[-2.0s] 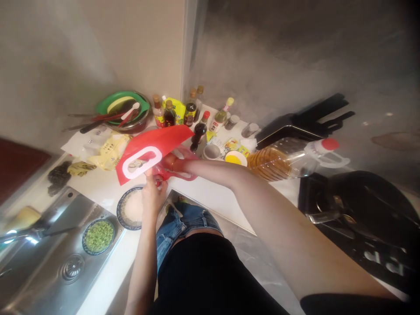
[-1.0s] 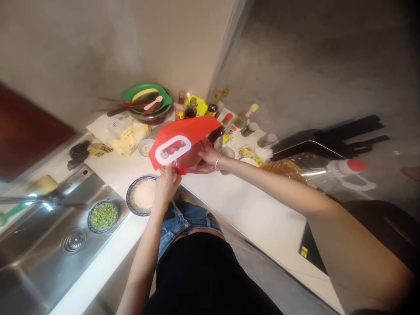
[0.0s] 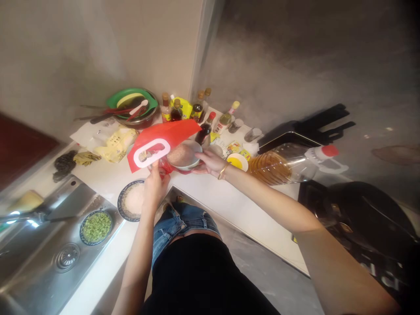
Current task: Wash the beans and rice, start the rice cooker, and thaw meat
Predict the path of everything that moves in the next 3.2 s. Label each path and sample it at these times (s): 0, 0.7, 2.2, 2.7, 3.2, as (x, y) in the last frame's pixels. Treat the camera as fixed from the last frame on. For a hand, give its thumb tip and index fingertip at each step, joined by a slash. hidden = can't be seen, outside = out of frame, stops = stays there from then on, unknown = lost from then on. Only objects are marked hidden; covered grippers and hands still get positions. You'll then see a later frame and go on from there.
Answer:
light teal bowl: (186, 156) (197, 153) hidden hidden (201, 158)
right hand: (193, 153)/(192, 151) (208, 154)/(204, 149) unknown

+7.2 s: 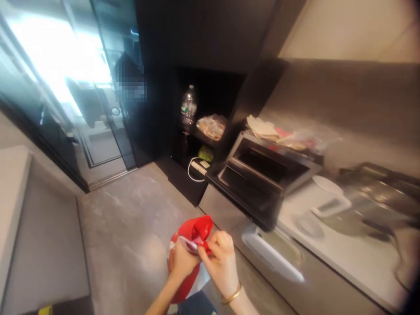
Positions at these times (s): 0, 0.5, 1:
red rice bag: (189, 255) (155, 166) (144, 138)
right hand: (201, 238)/(205, 254) (169, 135)/(172, 132) (171, 111)/(174, 108)

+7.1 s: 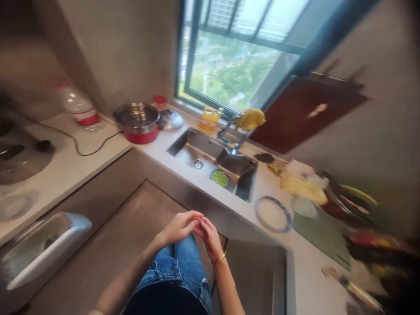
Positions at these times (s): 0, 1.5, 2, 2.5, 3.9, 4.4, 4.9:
steel rice cooker pot: hidden outside (58, 133) (185, 146) (201, 157) stops
left hand: (197, 225)/(203, 221) outside outside (175, 126)/(176, 111) (190, 155)/(189, 151) stops
right hand: (199, 223)/(196, 219) (1, 127)/(4, 126) (88, 132)/(94, 129) (202, 156)/(204, 157) (186, 164)/(187, 161) (198, 167)/(203, 169) unknown

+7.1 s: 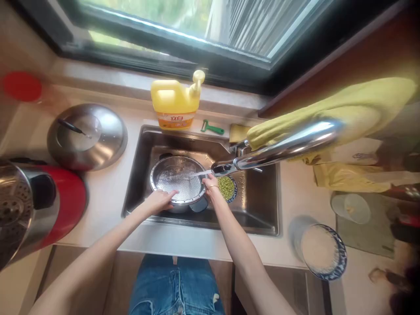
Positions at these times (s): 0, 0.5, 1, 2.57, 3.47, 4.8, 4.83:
blue-patterned rice bowl: (322, 250) (322, 250) (322, 250) (263, 211) (194, 179) (185, 178) (185, 178)
steel rice cooker pot: (178, 181) (179, 177) (179, 174) (188, 178) (179, 180) (176, 180) (176, 180)
left hand: (170, 205)/(177, 193) (200, 186)/(204, 169) (164, 194)/(173, 182) (174, 185)/(173, 182) (167, 196)/(169, 192) (164, 199)/(167, 195) (164, 199)/(167, 195)

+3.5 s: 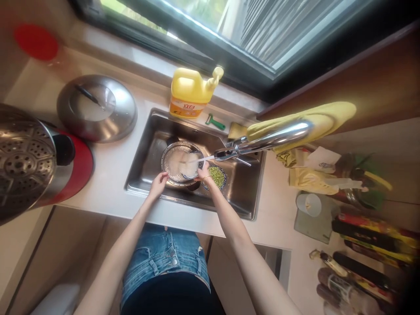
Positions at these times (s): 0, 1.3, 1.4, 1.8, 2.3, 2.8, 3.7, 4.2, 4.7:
blue-patterned rice bowl: (192, 165) (184, 163) (184, 164) (189, 166) (186, 164) (196, 158) (223, 182) (283, 209) (282, 202)
left hand: (166, 177)/(168, 174) (163, 179)/(166, 176) (163, 179)/(166, 176) (163, 178)/(166, 176) (162, 179)/(164, 177) (164, 178)/(167, 175) (175, 175)/(177, 173) (178, 165)/(175, 157) (191, 173)/(188, 165)
right hand: (196, 170)/(202, 161) (195, 168)/(194, 164) (196, 169)/(195, 165) (199, 178)/(195, 174) (194, 172)/(193, 167) (203, 173)/(204, 159) (225, 198)/(233, 188) (265, 214)/(265, 209) (266, 200)/(265, 200)

